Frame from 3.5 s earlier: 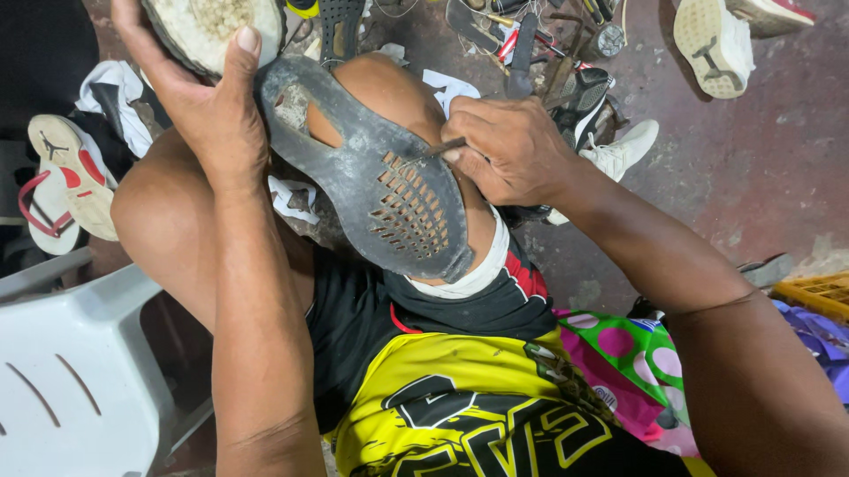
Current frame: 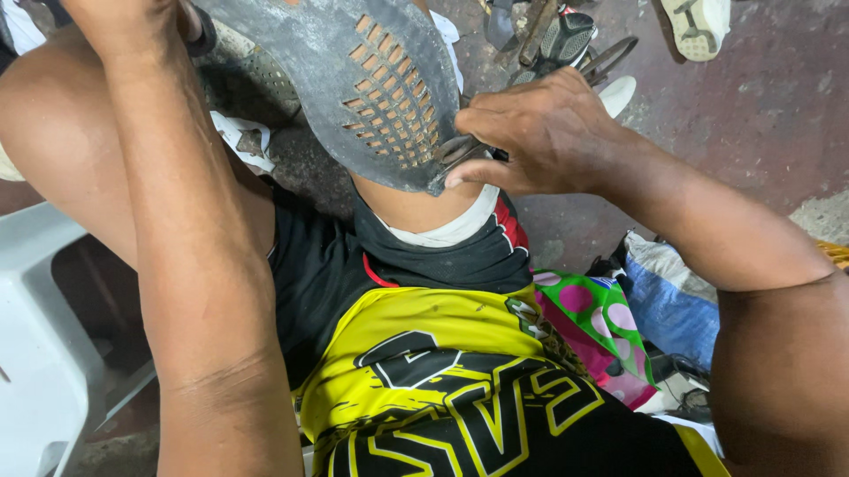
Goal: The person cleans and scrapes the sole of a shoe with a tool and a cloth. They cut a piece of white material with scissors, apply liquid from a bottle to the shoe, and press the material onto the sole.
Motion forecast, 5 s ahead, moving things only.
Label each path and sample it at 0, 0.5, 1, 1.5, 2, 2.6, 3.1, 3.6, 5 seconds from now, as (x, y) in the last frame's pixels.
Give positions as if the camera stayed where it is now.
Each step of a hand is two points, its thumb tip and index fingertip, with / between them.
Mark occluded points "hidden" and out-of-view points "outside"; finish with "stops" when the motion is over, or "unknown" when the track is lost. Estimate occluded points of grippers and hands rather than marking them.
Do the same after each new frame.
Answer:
gray perforated rubber outsole: (358, 80) (364, 71) (330, 59) (325, 46) (332, 55) (337, 57) (336, 57) (357, 63) (233, 51)
large metal scissors: (458, 150) (463, 154) (488, 22) (479, 10) (466, 9) (465, 7) (471, 7) (475, 1) (574, 35)
right hand: (456, 187)/(474, 131) (450, 190)/(487, 140) (445, 84)/(462, 17) (444, 59)/(445, 4) (443, 58)/(441, 9) (451, 61)/(452, 15) (455, 57)/(446, 10) (437, 53)/(452, 26) (544, 51)/(554, 61)

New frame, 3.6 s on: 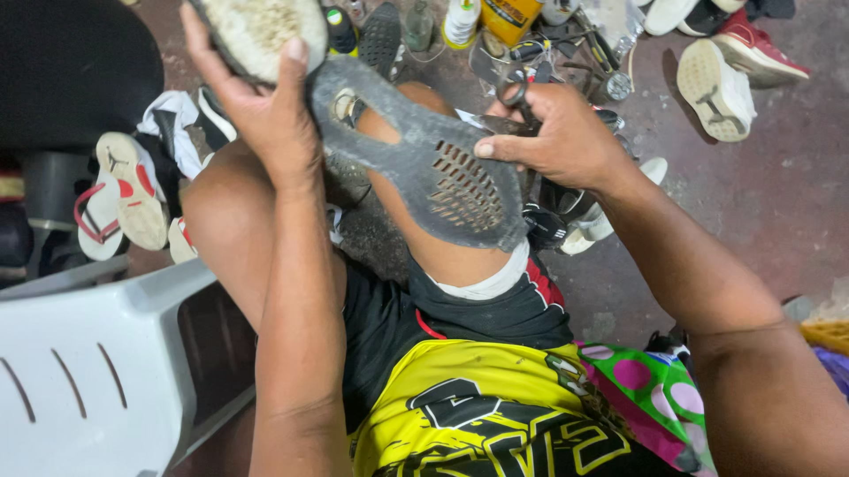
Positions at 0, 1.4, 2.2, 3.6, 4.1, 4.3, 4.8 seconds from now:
sneaker with dirty white midsole: (263, 32) (158, 25) (280, 105) (338, 91) (366, 55) stops
gray perforated rubber outsole: (422, 159) (332, 152) (368, 196) (377, 162) (392, 126) stops
large metal scissors: (511, 113) (602, 123) (517, 167) (476, 122) (496, 102) stops
large white cloth: (470, 119) (470, 119) (470, 119) (470, 119) (467, 72) (480, 77) (454, 88)
left hand: (299, 46)/(201, 15) (238, 100)/(148, 78) (321, 169)/(285, 164) (332, 138)/(305, 128) (468, 141)/(458, 112) (469, 140)/(463, 127) (423, 130)/(419, 124)
right hand: (482, 150)/(493, 130) (576, 137)/(586, 144) (516, 194)/(521, 188) (482, 134)/(485, 120) (475, 129)/(481, 134) (490, 103)/(490, 104) (501, 149)/(502, 135)

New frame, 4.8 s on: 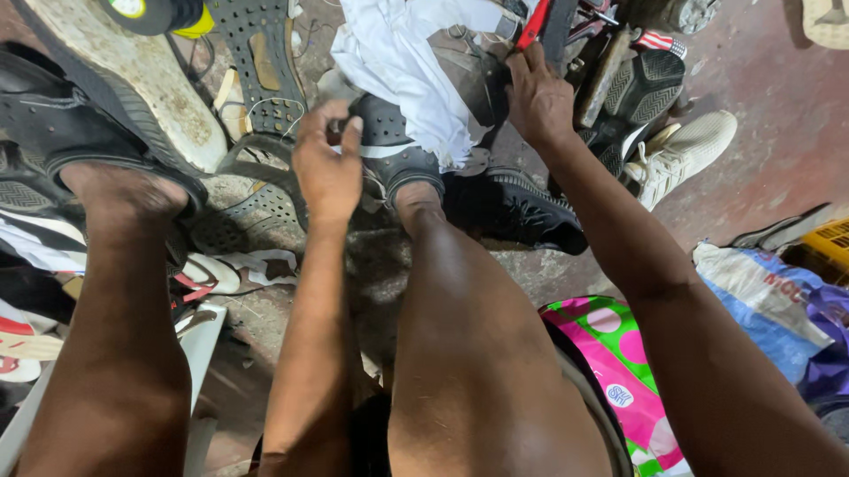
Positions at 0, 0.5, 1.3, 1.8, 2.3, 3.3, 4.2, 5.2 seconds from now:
large metal scissors: (494, 60) (508, 89) (434, 117) (457, 125) (501, 121) (523, 75) (499, 96) (446, 136)
large white cloth: (405, 66) (405, 66) (405, 66) (405, 66) (405, 66) (432, 61) (408, 44) (419, 47)
left hand: (353, 124)/(342, 108) (398, 131)/(391, 111) (449, 115)/(463, 122) (466, 129)/(487, 108) (430, 133)/(429, 120) (430, 95)/(436, 89) (363, 28)/(329, 1) (343, 62)/(336, 44)
right hand: (507, 88)/(510, 62) (538, 121)/(543, 117) (477, 161)/(469, 152) (509, 157)/(481, 176) (525, 158)/(516, 169) (496, 108)/(502, 109) (483, 151)/(487, 157) (484, 173)/(469, 196)

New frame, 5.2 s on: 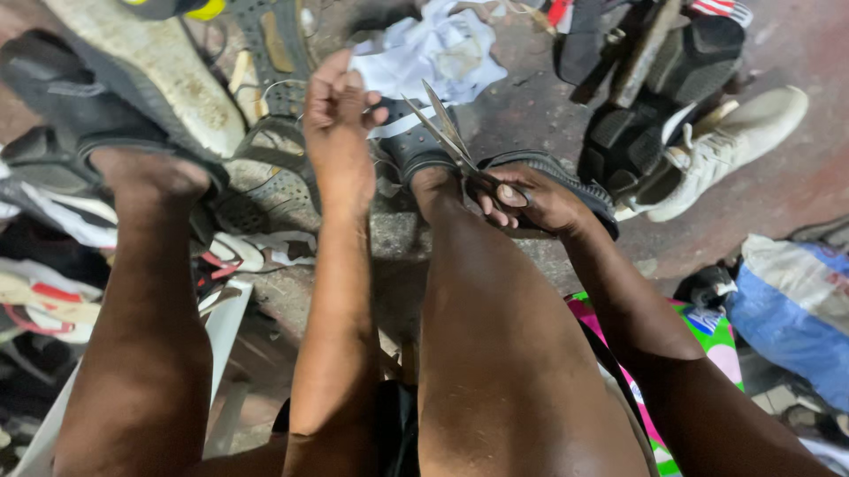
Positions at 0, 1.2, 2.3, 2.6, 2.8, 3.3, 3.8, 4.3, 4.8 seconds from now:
large metal scissors: (462, 152) (425, 130) (434, 130) (432, 130) (440, 134) (489, 90) (484, 8) stops
large white cloth: (431, 60) (429, 66) (433, 76) (430, 77) (428, 78) (423, 89) (413, 111) stops
small white cloth piece: hidden hidden hidden hidden hidden hidden (450, 116) (442, 133) (453, 115)
left hand: (353, 78)/(346, 59) (377, 102)/(370, 81) (412, 110)/(430, 99) (418, 113)/(435, 103) (425, 121)/(436, 107) (419, 136)/(418, 120) (450, 131)/(439, 105) (438, 127)/(436, 110) (439, 110)/(442, 101)
right hand: (502, 189)/(487, 209) (485, 153)/(463, 189) (475, 159)/(462, 180) (471, 169)/(455, 182) (480, 157)/(465, 171) (477, 122)/(499, 133) (480, 116)/(487, 99) (446, 121)/(441, 111) (451, 88)/(443, 87)

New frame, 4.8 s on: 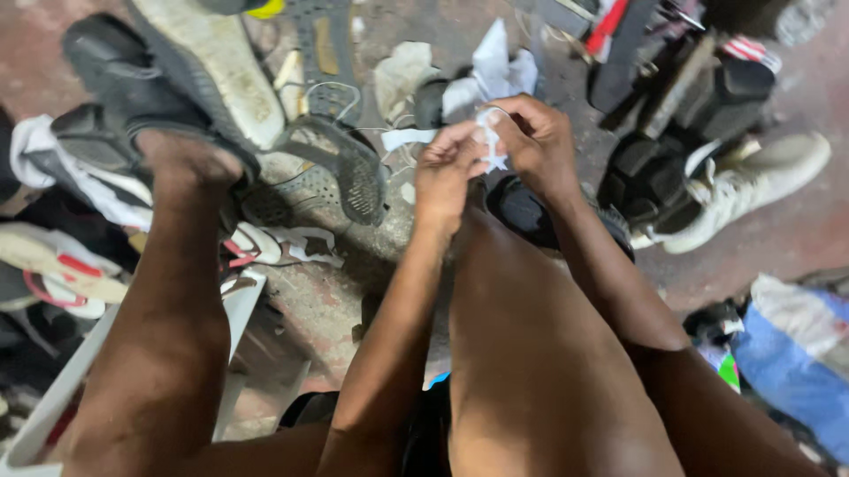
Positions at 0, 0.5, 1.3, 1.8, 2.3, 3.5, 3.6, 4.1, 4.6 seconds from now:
gray perforated rubber outsole: (338, 159) (338, 159) (338, 159) (338, 159) (338, 159) (338, 159) (338, 159) (343, 175) (347, 185)
small white cloth piece: (491, 138) (509, 118) (505, 75) (452, 92) (448, 96) (495, 76) (505, 95) (500, 133) (429, 160)
clear glass bottle: hidden hidden (416, 82) (420, 131) (414, 141) (398, 27) (393, 16) (381, 11) hidden
left hand: (478, 133)/(481, 125) (426, 114)/(413, 111) (433, 109)/(388, 46) (435, 167)/(401, 114) (422, 185)/(393, 133) (416, 53)/outside (416, 34)/outside (321, 93)/(317, 115) (341, 169)/(335, 167)
right hand: (492, 113)/(485, 112) (501, 120)/(509, 119) (498, 84)/(496, 67) (459, 99)/(453, 87) (453, 97)/(452, 93) (496, 75)/(491, 76) (503, 95)/(498, 100) (498, 131)/(495, 132) (432, 163)/(432, 155)

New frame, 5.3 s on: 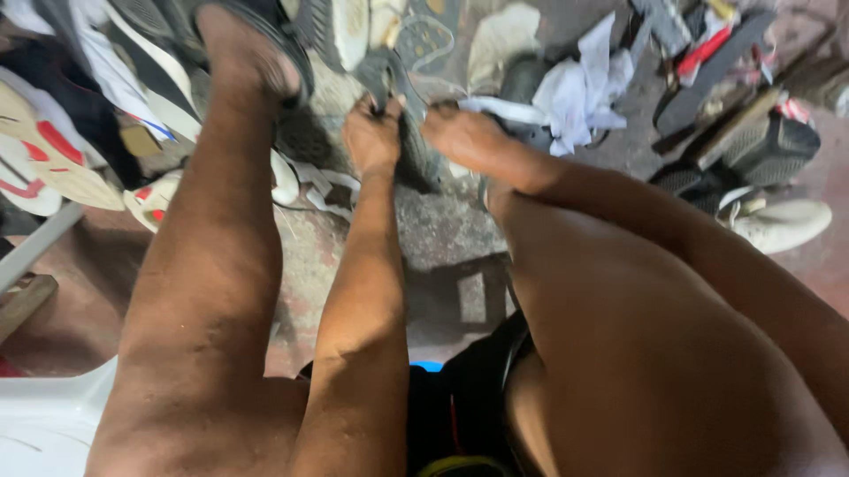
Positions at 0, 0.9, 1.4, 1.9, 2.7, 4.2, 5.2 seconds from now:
gray perforated rubber outsole: (395, 113) (394, 105) (401, 125) (402, 115) (389, 85) (383, 84) (393, 75)
small white cloth piece: hidden (432, 110) (409, 92) (423, 86) (401, 85) (408, 89) (444, 102)
left hand: (398, 96)/(379, 99) (395, 93)/(388, 81) (386, 89)/(390, 82) (394, 89)/(393, 67) (379, 71)/(363, 73) (371, 63)/(356, 53) (388, 76)/(380, 66)
right hand: (435, 130)/(430, 121) (438, 115)/(433, 105) (410, 93)/(409, 83) (432, 93)/(433, 86) (417, 98)/(408, 85) (418, 93)/(408, 78) (444, 101)/(442, 91)

